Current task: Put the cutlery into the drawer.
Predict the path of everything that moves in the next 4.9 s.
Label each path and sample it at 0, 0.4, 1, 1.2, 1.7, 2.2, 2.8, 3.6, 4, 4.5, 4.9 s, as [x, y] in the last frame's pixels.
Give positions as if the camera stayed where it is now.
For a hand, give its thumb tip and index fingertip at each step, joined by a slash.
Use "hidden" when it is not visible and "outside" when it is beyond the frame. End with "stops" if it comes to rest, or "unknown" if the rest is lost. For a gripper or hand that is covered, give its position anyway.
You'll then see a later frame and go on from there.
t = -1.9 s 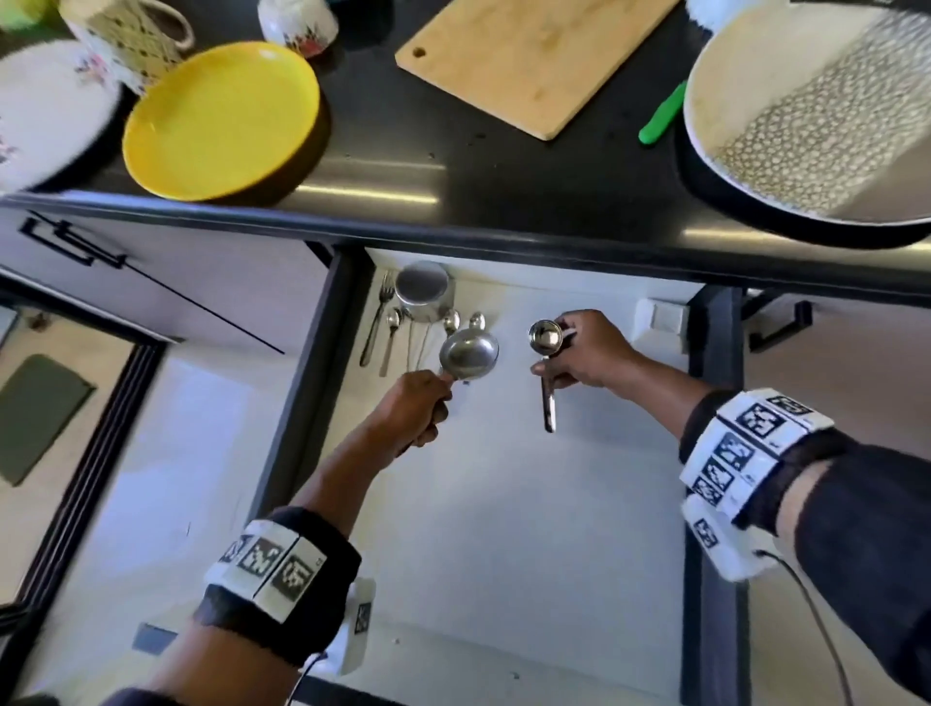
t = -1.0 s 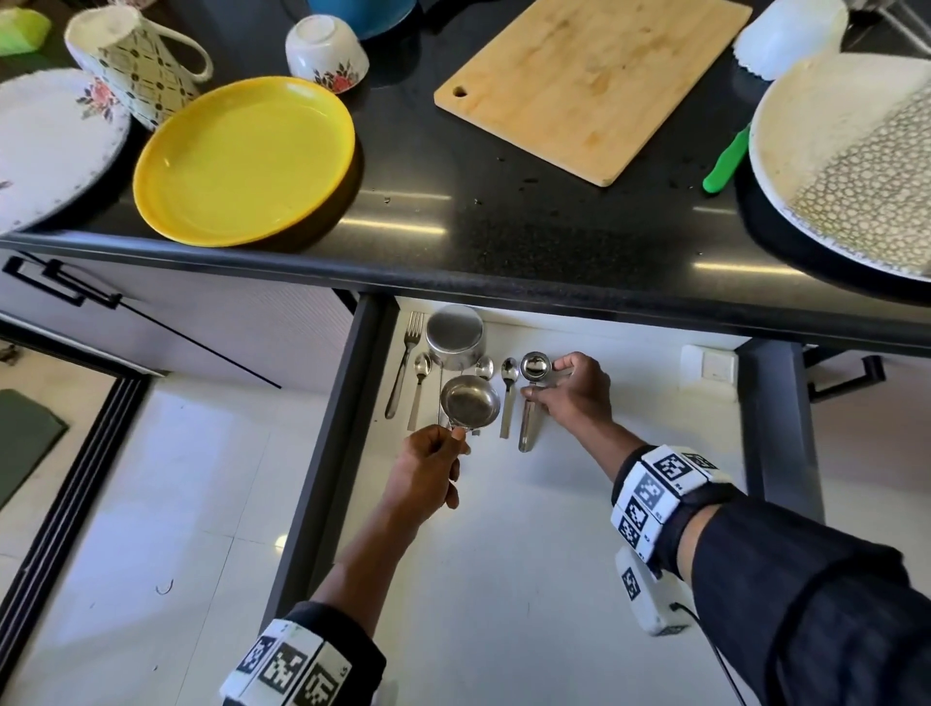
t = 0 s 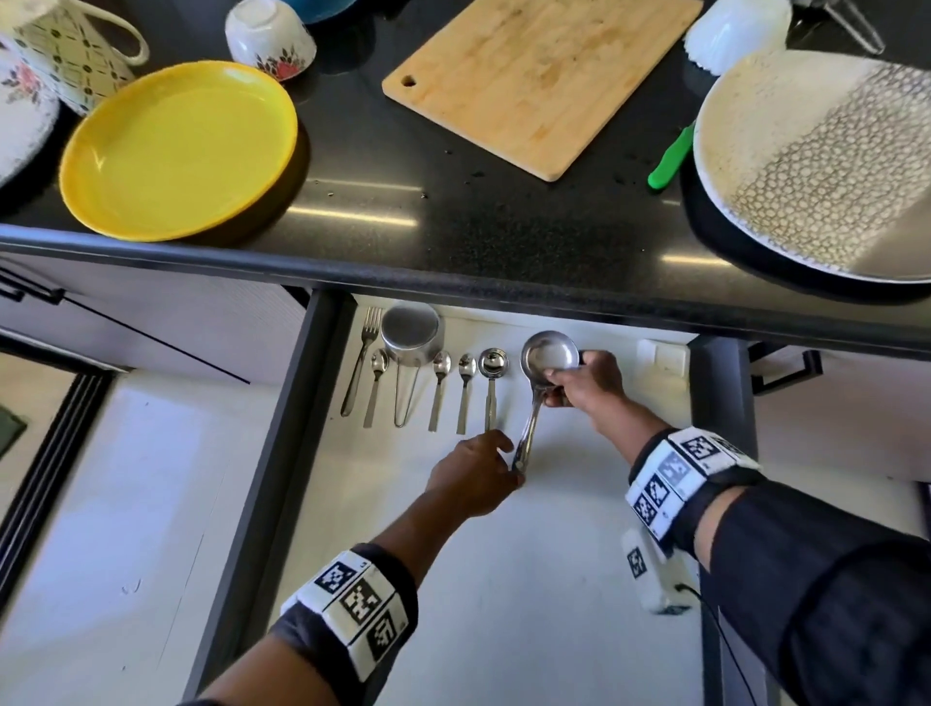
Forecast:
small steel measuring cup with wire handle: [841, 12] [841, 12] [841, 12] [841, 12] [841, 12] [841, 12] [841, 12] [841, 12] outside outside outside
left hand: [525, 475]/[513, 447] [522, 507]/[509, 466] [588, 474]/[572, 449] [704, 501]/[655, 423] outside outside outside outside [871, 9]/outside outside outside
right hand: [545, 370]/[557, 368] [529, 358]/[558, 345] [608, 424]/[624, 399] [730, 447]/[746, 412] outside outside outside outside outside outside outside

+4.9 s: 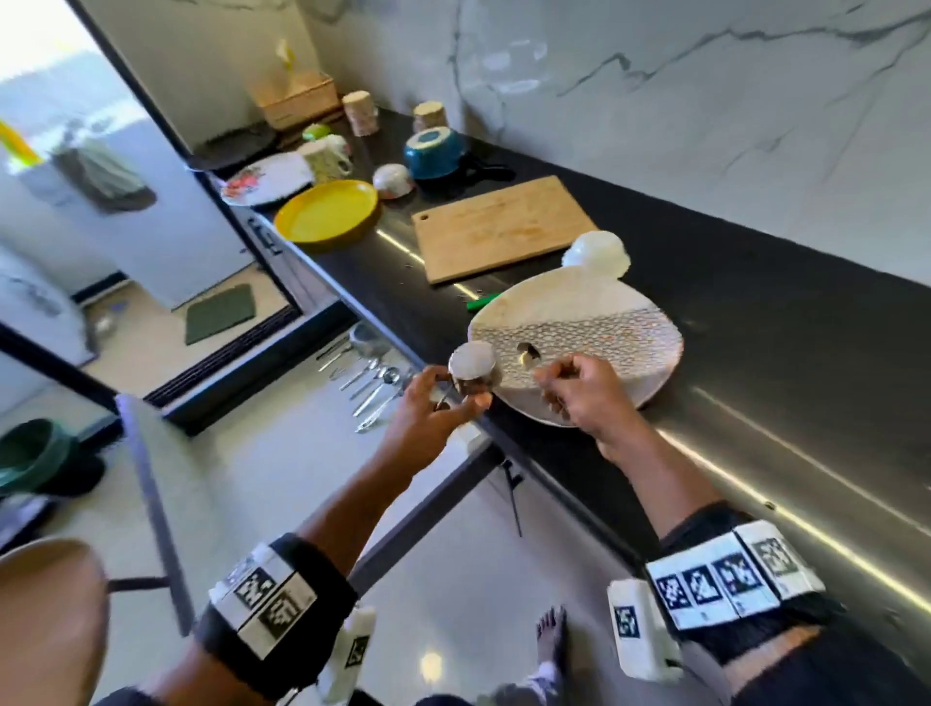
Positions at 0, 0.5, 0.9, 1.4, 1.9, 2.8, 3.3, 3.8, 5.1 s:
small steel teaspoon: [540, 370] [387, 421] [394, 433] [414, 433] [428, 421] [438, 427] stops
small steel measuring cup with wire handle: [473, 367] [309, 430] [306, 415] [396, 422] [419, 406] [434, 398] stops
wooden spatula: [700, 504] [700, 504] [700, 504] [700, 504] [700, 504] [700, 504] [700, 504] [700, 504] [882, 521]
left hand: [488, 393]/[465, 378] [292, 434]/[304, 472] [295, 419]/[294, 436] [367, 428]/[381, 432] [402, 421]/[408, 421] [417, 418]/[412, 411] [373, 409]/[379, 397] [462, 437]/[485, 407] [914, 553]/[892, 575]
right hand: [535, 375]/[547, 381] [386, 426]/[385, 434] [380, 429]/[388, 436] [409, 428]/[411, 434] [422, 421]/[430, 422] [438, 424]/[436, 431] [419, 418]/[418, 425] [578, 491]/[585, 499] outside

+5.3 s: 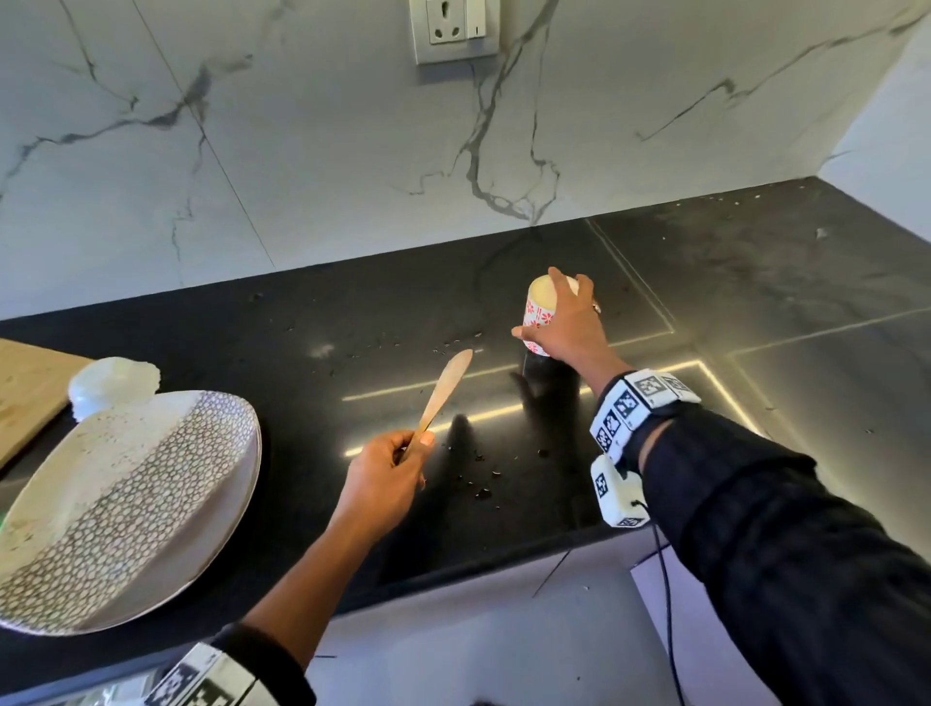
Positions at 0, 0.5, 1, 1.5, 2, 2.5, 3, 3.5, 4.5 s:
wooden spatula: [426, 419] [319, 485] outside outside outside outside outside outside outside
mug with red flower pattern: [547, 313] [416, 464] outside hidden hidden hidden outside outside outside
left hand: [426, 435]/[430, 454] [301, 525]/[317, 524] outside unknown
right hand: [518, 330]/[553, 274] [416, 448]/[449, 394] outside outside outside outside outside outside outside

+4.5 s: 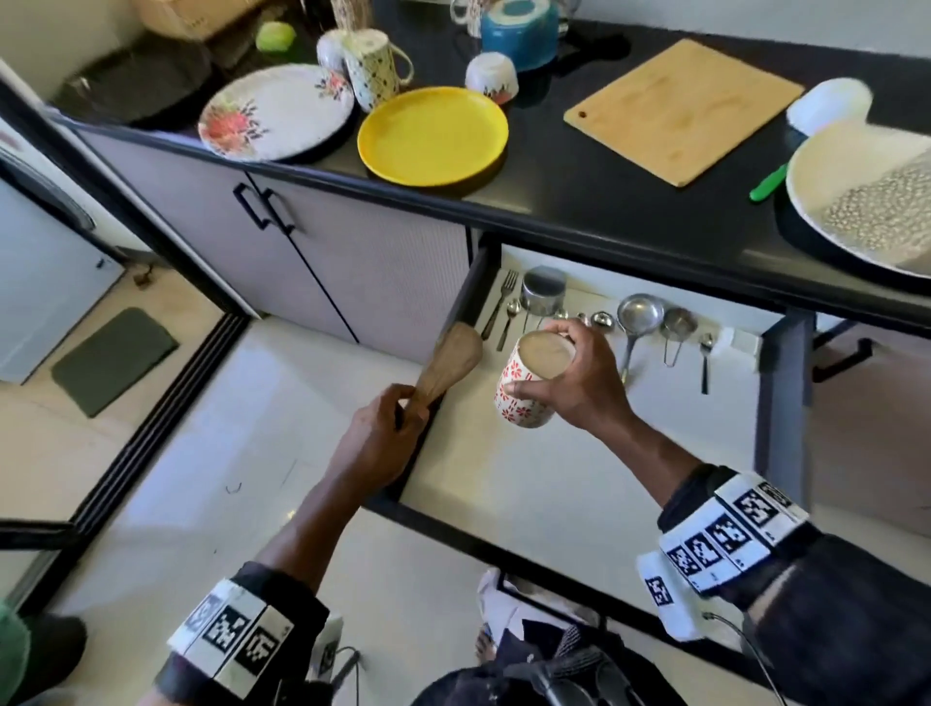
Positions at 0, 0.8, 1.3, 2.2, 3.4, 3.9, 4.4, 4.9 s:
wooden spatula: [422, 393] [387, 335] [415, 312] [742, 475] [727, 403] stops
mug with red flower pattern: [534, 378] [476, 368] [482, 362] [476, 352] stops
white scalloped bowl: [829, 106] [829, 106] [829, 106] [829, 106] [829, 106] [829, 106] [821, 104] [806, 40]
left hand: [422, 403]/[419, 392] [385, 343]/[390, 343] [417, 328]/[424, 324] [632, 453]/[633, 435] [670, 220]/[659, 197] [682, 214]/[622, 155] stops
right hand: [509, 390]/[546, 332] [434, 367]/[487, 336] [461, 340]/[497, 335] [738, 455]/[763, 442] [744, 281]/[750, 276] [790, 127]/[810, 93] [789, 121]/[847, 77] [765, 76]/[836, 20]

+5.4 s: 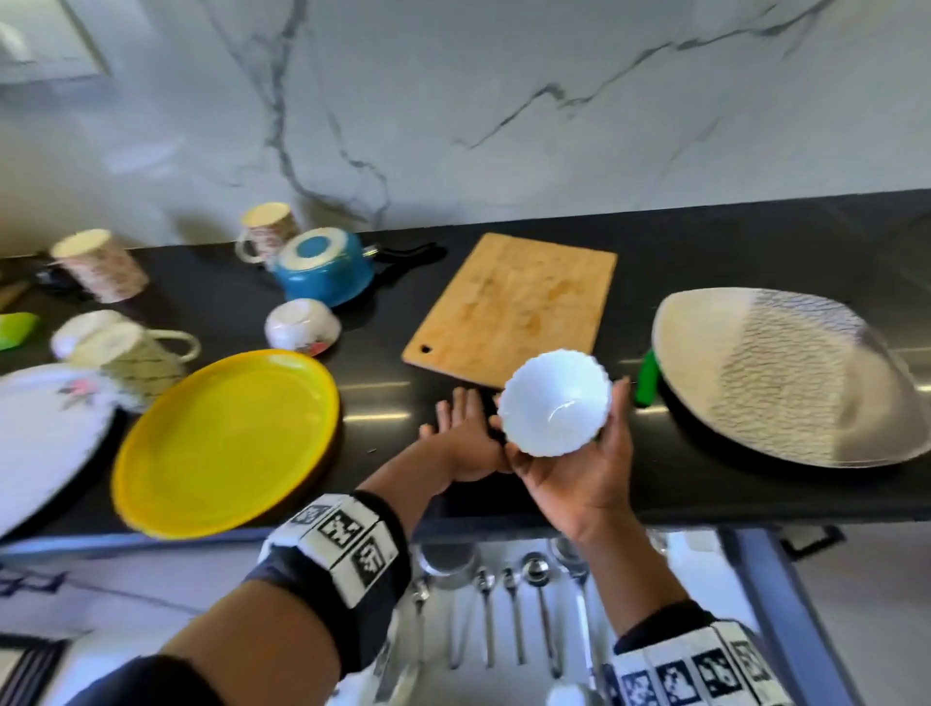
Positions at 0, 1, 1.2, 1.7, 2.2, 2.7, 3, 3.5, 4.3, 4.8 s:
white scalloped bowl: [554, 403] [463, 398] [463, 397] [521, 550] outside outside outside outside outside outside
small white bowl with rose print: [303, 328] [325, 318] [336, 294] [362, 567] outside outside outside outside outside outside
left hand: [516, 459]/[480, 398] [349, 334]/[290, 299] [361, 327]/[309, 270] [420, 653]/[352, 537] outside outside outside outside/[544, 701] outside/[585, 694] outside
right hand: [613, 381]/[541, 374] [507, 368]/[440, 389] [506, 367]/[440, 389] [580, 509]/[495, 517] outside outside/[461, 692] outside/[457, 679] outside outside outside/[588, 669]

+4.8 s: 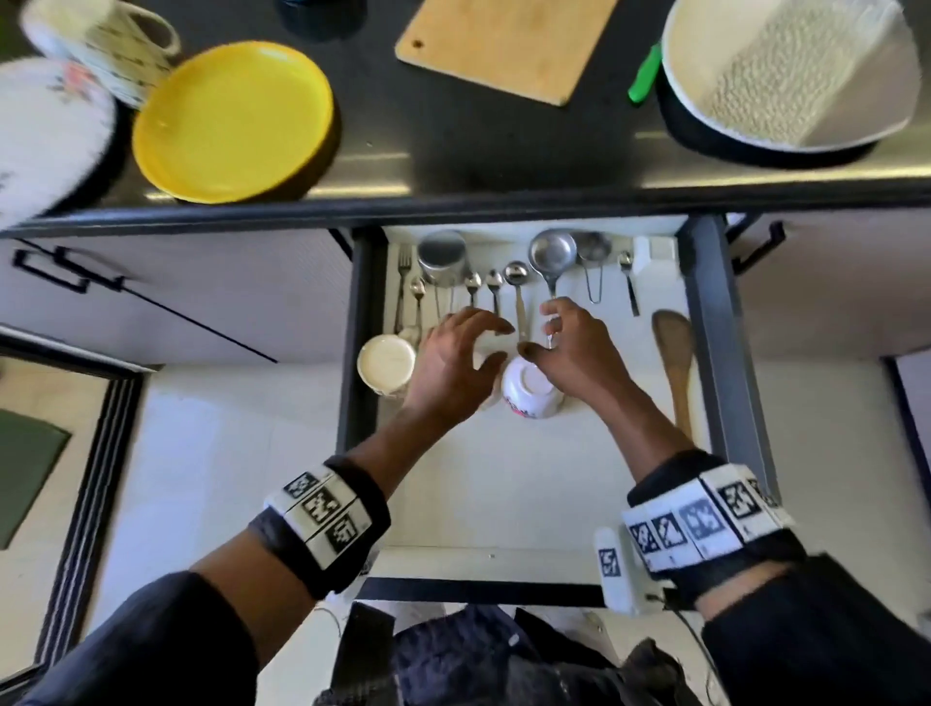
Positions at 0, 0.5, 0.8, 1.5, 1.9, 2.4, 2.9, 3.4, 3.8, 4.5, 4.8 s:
white mug with black lattice pattern: [119, 51] [119, 51] [119, 51] [120, 50] [140, 38] outside outside outside [92, 422] [499, 493] [595, 422]
small green square bowl: outside outside outside outside outside outside outside outside [67, 312] [381, 440] [411, 439]
left hand: [500, 358]/[503, 330] [57, 350]/[45, 349] outside outside outside outside outside outside [29, 356]/[75, 273] [366, 474]/[391, 407] [407, 466]/[417, 402]
right hand: [520, 342]/[543, 308] [141, 295]/[143, 278] outside [44, 70]/[62, 9] [58, 52]/outside outside outside outside outside/[5, 381] [422, 515]/[514, 457] [548, 454]/[601, 388]

